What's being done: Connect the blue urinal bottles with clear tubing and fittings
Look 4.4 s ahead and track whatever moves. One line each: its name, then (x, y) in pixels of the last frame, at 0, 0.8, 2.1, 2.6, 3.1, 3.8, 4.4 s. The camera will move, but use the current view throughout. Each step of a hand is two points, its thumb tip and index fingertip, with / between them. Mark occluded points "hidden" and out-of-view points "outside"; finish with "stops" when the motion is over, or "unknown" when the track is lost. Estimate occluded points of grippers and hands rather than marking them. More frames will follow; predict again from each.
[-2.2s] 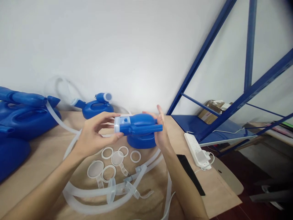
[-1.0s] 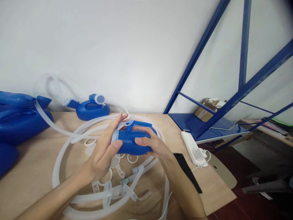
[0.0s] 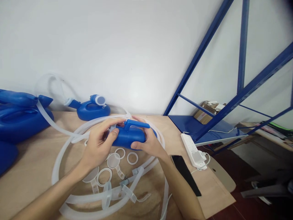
blue urinal receiver with white cap: (128, 135) (124, 142) (164, 126) (162, 131) (163, 131) (166, 133) (163, 134)
blue urinal bottle with white fitting: (151, 133) (151, 133) (151, 133) (151, 133) (151, 133) (151, 133) (139, 139)
clear corrugated tube: hidden hidden (100, 131) (96, 129) (91, 124) (86, 131) (82, 128)
left hand: (117, 127)/(125, 121) (124, 137)/(127, 136) (119, 141)/(123, 125) (101, 130)/(105, 121) (95, 122)/(96, 120) (94, 130)/(91, 131) (93, 123)/(102, 113)
right hand: (128, 146)/(130, 117) (128, 142)/(126, 133) (167, 116)/(164, 117) (162, 124)/(161, 123) (161, 132)/(158, 124) (166, 128)/(163, 122) (114, 148)/(114, 125)

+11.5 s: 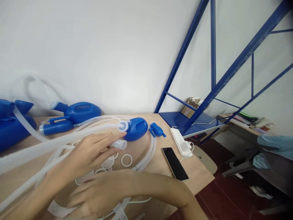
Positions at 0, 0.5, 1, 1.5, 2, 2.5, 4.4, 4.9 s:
blue urinal receiver with white cap: (157, 130) (158, 120) (159, 114) (136, 118) (136, 120) (137, 123) (142, 146) (148, 119)
clear corrugated tube: (32, 153) (21, 147) (35, 139) (21, 128) (17, 145) (16, 179) (10, 102) (14, 121)
left hand: (115, 147)/(126, 134) (107, 138)/(109, 128) (113, 140)/(111, 135) (114, 132)/(116, 125) (112, 132)/(113, 121) (110, 138)/(117, 126) (121, 129)/(120, 141) (117, 141)/(117, 128)

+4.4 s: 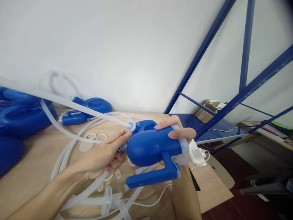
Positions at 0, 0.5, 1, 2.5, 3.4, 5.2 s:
blue urinal receiver with white cap: (153, 149) (161, 120) (160, 121) (149, 131) (146, 119) (156, 135)
clear corrugated tube: (37, 93) (38, 111) (40, 113) (33, 126) (39, 103) hidden
left hand: (133, 128)/(130, 139) (127, 140)/(129, 127) (128, 125)/(132, 126) (130, 130)/(126, 148) (106, 134)/(111, 125) unknown
right hand: (164, 158)/(164, 133) (165, 126)/(176, 110) (167, 132)/(179, 113) (157, 143)/(164, 127) (159, 110)/(157, 102) (162, 144)/(156, 128)

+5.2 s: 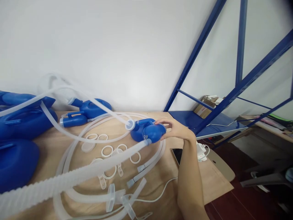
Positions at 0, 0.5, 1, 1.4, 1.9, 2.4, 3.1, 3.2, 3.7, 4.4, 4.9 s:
blue urinal receiver with white cap: (155, 132) (164, 126) (156, 123) (153, 123) (153, 122) (154, 118) (189, 113) (188, 117) (183, 117) (180, 113) (178, 113)
blue urinal bottle with white fitting: (141, 131) (141, 131) (141, 131) (141, 131) (141, 131) (146, 131) (173, 115) (174, 119) (169, 120) stops
clear corrugated tube: hidden hidden hidden (136, 90) (135, 111) (129, 114) (167, 96) (169, 103) (144, 96) stops
blue urinal bottle with open neck: (16, 162) (16, 162) (16, 162) (16, 162) (16, 162) (16, 162) (16, 162) (16, 162) (16, 162) (16, 162) (88, 137)
blue urinal receiver without cap: hidden hidden hidden hidden hidden hidden hidden hidden hidden (27, 125) (82, 119)
right hand: (161, 140)/(155, 125) (168, 130)/(163, 128) (159, 121)/(156, 116) (154, 121)/(151, 121) (154, 116)/(150, 117) (158, 110)/(151, 112) (193, 111)/(201, 113) (183, 117)/(200, 117) (177, 118)/(186, 120) (171, 115)/(186, 110) (168, 111)/(175, 105)

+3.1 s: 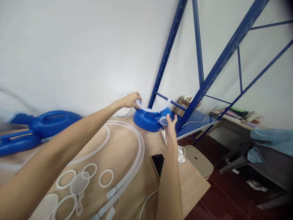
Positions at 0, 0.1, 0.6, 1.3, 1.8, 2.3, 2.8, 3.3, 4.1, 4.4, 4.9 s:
blue urinal receiver with white cap: (165, 116) (165, 120) (161, 120) (157, 117) (152, 118) (155, 119) stops
clear corrugated tube: (137, 101) (142, 108) (116, 102) stops
blue urinal bottle with open neck: outside outside outside outside (6, 177) (66, 151) (116, 148) (115, 145) (111, 150) stops
blue urinal receiver without cap: hidden hidden hidden outside (20, 142) (98, 125) (131, 128) (129, 127) (126, 127) stops
small white plastic ring: (90, 170) (90, 170) (90, 170) (90, 170) (90, 170) (90, 170) (90, 170) (91, 170) (87, 142) (87, 144) (88, 146)
left hand: (140, 109)/(142, 103) (142, 114)/(144, 109) (134, 113)/(128, 98) unknown
right hand: (167, 114)/(175, 115) (159, 121)/(176, 119) (154, 122)/(165, 122) (148, 120)/(162, 113) (141, 117)/(149, 109) (111, 144)/(115, 112) (126, 136)/(127, 120) (127, 135)/(123, 123) (121, 136)/(122, 122) (121, 137)/(120, 124) (123, 137)/(120, 124)

